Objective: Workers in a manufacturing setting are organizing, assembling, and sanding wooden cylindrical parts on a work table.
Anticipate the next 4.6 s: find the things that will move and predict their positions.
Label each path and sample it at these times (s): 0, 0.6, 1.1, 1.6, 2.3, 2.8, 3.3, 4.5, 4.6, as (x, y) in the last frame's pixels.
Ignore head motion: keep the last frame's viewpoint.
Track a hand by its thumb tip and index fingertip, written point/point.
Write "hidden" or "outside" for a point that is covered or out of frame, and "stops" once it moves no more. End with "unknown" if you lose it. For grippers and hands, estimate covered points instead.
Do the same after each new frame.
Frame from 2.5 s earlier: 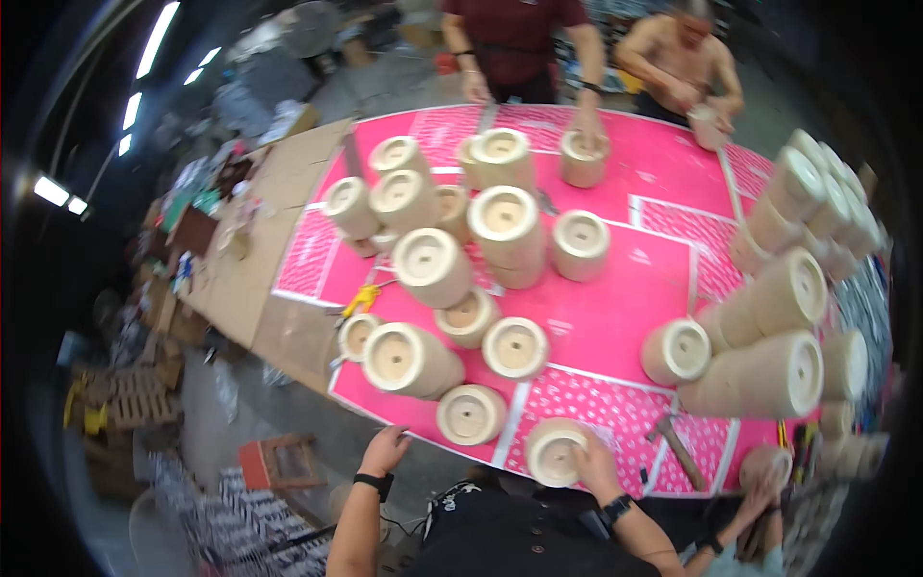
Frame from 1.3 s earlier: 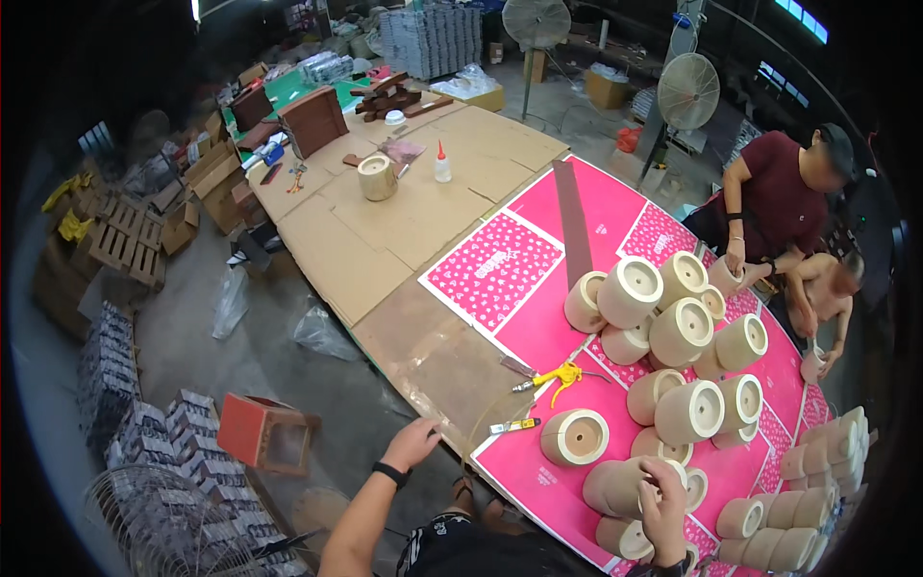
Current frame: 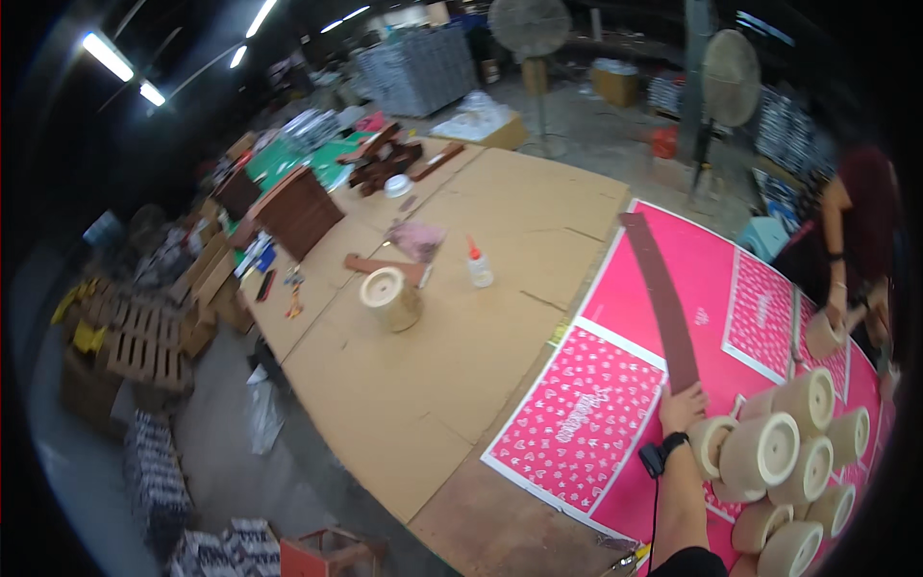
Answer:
long brown sandpaper strip: (665, 300) (634, 330) (601, 367) (630, 343) outside outside hidden hidden hidden
left hand: outside outside outside outside outside/(448, 569) outside outside outside outside
right hand: (667, 389)/(701, 382) (648, 424)/(673, 393) (643, 435)/(669, 402) (654, 421)/(667, 403) outside outside unknown

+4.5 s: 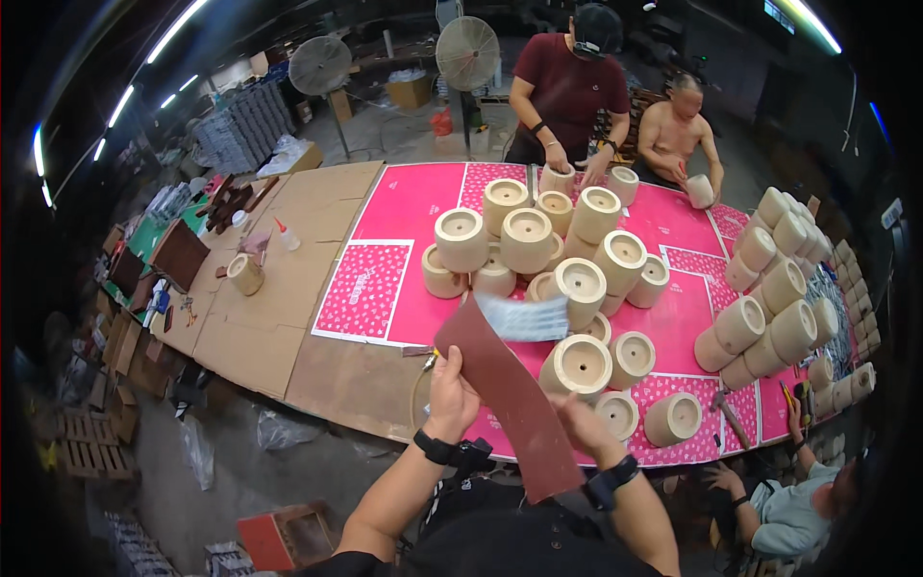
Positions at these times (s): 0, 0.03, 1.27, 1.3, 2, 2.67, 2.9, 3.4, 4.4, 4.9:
long brown sandpaper strip: (502, 382) (505, 389) (517, 365) (518, 365) (534, 397) (514, 404) (573, 455) (526, 424) (293, 396) (400, 442)
black-handled blade with yellow label: hidden hidden hidden hidden (445, 395) (445, 395) (445, 395) (445, 395) (449, 396) (406, 380)
left hand: (457, 348)/(468, 333) (452, 346)/(463, 332) (453, 348)/(456, 336) (455, 348)/(458, 336) (548, 448)/(544, 435) (588, 454)/(576, 447) (571, 462)/(561, 453) (597, 478)/(592, 470) (283, 399)/(279, 388) (395, 412)/(397, 401)
right hand: (579, 386)/(558, 380) (555, 401)/(534, 397) (629, 378)/(561, 382) (633, 378)/(565, 381) (618, 439)/(615, 429) (619, 462)/(616, 449) (598, 465)/(596, 463) (610, 490)/(605, 486) (447, 407)/(459, 420) (413, 402)/(428, 405)

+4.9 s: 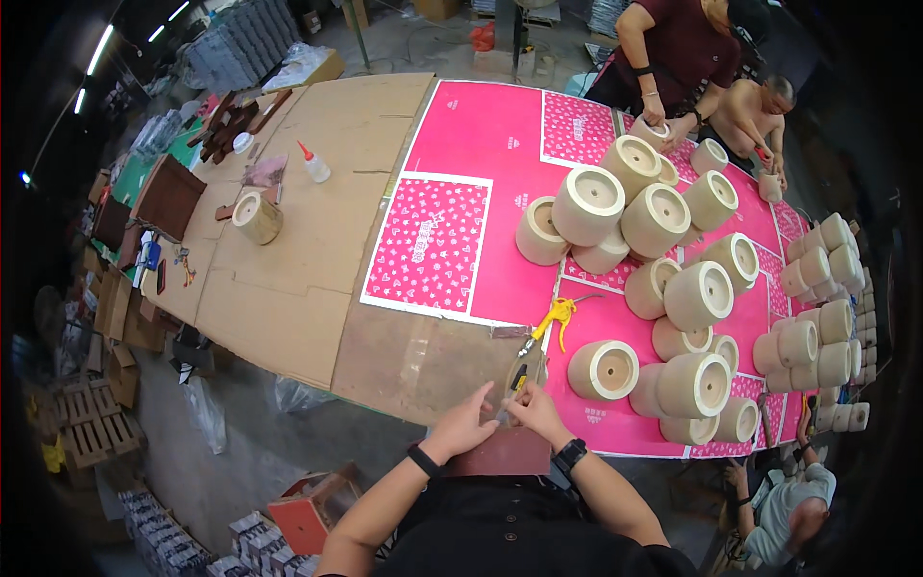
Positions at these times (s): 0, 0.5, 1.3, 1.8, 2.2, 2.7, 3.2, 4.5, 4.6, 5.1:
long brown sandpaper strip: (500, 454) (519, 473) (522, 485) (522, 485) (527, 488) (536, 476) (529, 482) (518, 479) (516, 477) (503, 480)
black-handled blade with yellow label: (515, 387) (523, 410) (531, 415) (535, 414) (540, 420) (539, 410) (540, 416) (536, 411) (537, 411) (534, 423)
left hand: (494, 420)/(489, 402) (518, 432)/(511, 425) (520, 442)/(509, 442) (524, 440)/(516, 439) (524, 438)/(515, 441) (529, 430)/(510, 421) (529, 439)/(507, 429) (522, 437)/(502, 425) (521, 436)/(501, 425) (517, 445)/(502, 427)
right hand: (504, 399)/(519, 400) (516, 396)/(513, 396) (534, 391)/(527, 401) (535, 391)/(528, 401) (534, 396)/(526, 404) (532, 395)/(530, 390) (530, 410)/(532, 412) (524, 405)/(526, 411) (524, 407)/(525, 413) (528, 413)/(527, 419)

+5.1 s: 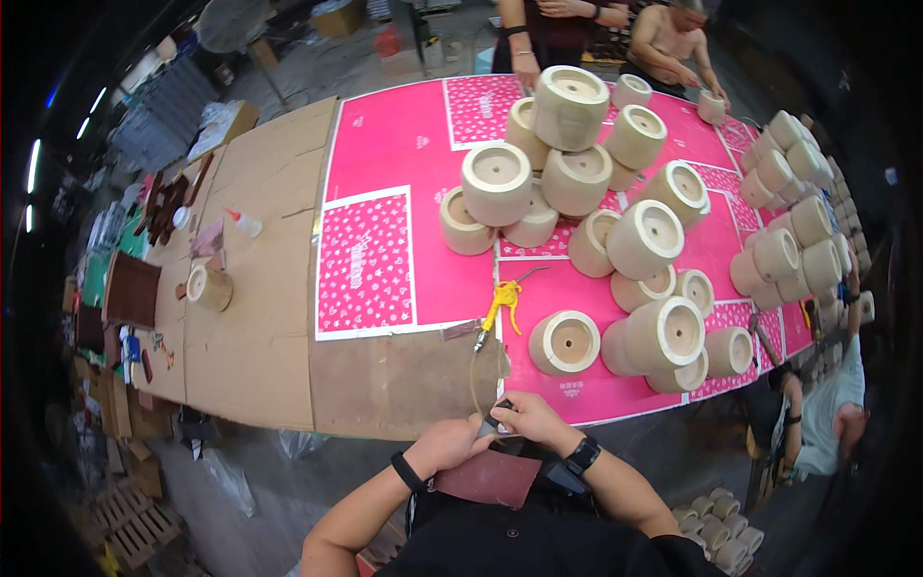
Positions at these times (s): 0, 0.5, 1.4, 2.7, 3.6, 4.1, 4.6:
long brown sandpaper strip: (489, 477) (480, 463) (656, 424) (722, 377) stops
black-handled blade with yellow label: (495, 418) (525, 372) (592, 385) hidden hidden hidden hidden
yellow utility knife: hidden (806, 308) (806, 308) (806, 308) (790, 317) (818, 303) (761, 352)
left hand: (492, 440)/(474, 426) (474, 433)/(460, 433) (664, 401)/(656, 398) (722, 378)/(711, 376) (720, 368)/(713, 371) stops
right hand: (494, 407)/(496, 412) (518, 390)/(527, 379) (693, 399)/(688, 395) (801, 306)/(799, 306) (789, 329)/(789, 330) (815, 308)/(813, 310) (759, 369)/(756, 354)

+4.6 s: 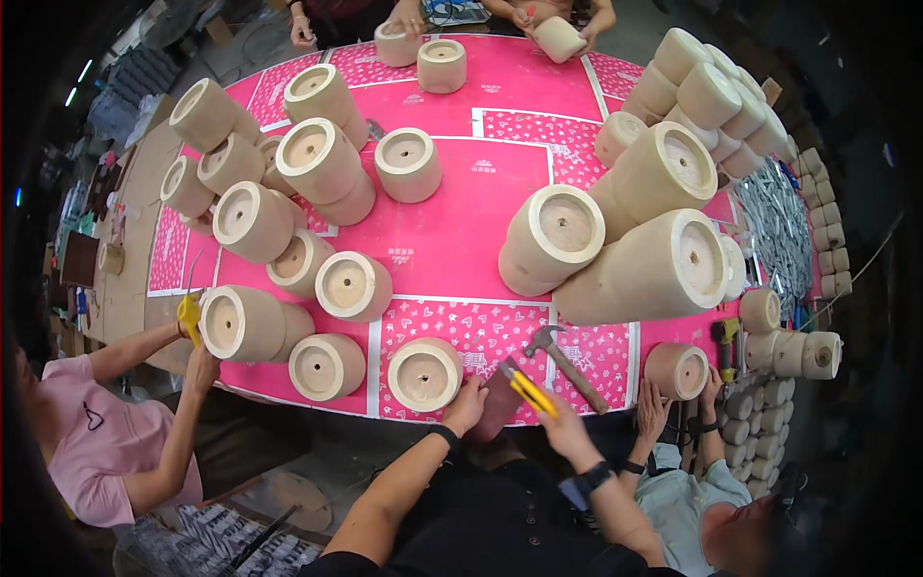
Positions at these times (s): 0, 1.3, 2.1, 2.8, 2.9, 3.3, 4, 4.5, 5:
long brown sandpaper strip: (499, 400) (500, 395) (502, 397) (501, 397) (502, 397) (506, 398) (539, 445) hidden hidden
yellow utility knife: (529, 391) (510, 405) (507, 409) (504, 412) (504, 412) (502, 409) (602, 352) (708, 364) (708, 364)
left hand: (485, 389)/(478, 386) (478, 401)/(470, 398) (474, 404)/(466, 404) (474, 404)/(468, 406) (474, 404)/(469, 406) (477, 407)/(472, 407) (492, 424)/(485, 425) (513, 424)/(516, 415) (486, 419)/(492, 417)
right hand: (543, 413)/(545, 389) (521, 420)/(524, 406) (519, 423)/(524, 414) (517, 428)/(520, 414) (516, 428)/(520, 415) (514, 424)/(520, 419) (600, 363)/(605, 355) (516, 425)/(518, 409) (486, 445)/(497, 436)

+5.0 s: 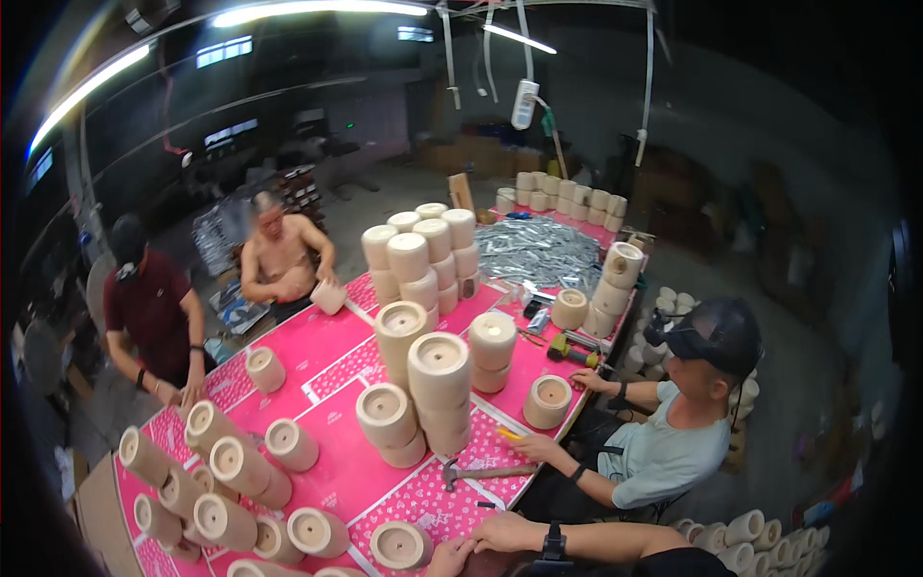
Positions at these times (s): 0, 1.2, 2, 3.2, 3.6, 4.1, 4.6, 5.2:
long brown sandpaper strip: hidden (497, 503) (385, 470) (318, 424) stops
small brown sandpaper piece: hidden (579, 520) (486, 507) hidden (387, 513) (403, 524) (402, 526) (428, 541)
left hand: (473, 543)/(478, 541) (468, 474)/(478, 483) (347, 528)/(316, 522) (384, 569)/(370, 561) (394, 525)/(383, 520) (400, 536)/(385, 527) (415, 540)/(367, 531) (438, 540)/(419, 538)
right hand: (480, 550)/(483, 541) (547, 508)/(544, 485) (444, 500)/(450, 496) (332, 443)/(342, 438) (366, 483)/(369, 489) (412, 522)/(405, 521) (427, 533)/(387, 512) (440, 533)/(429, 530)

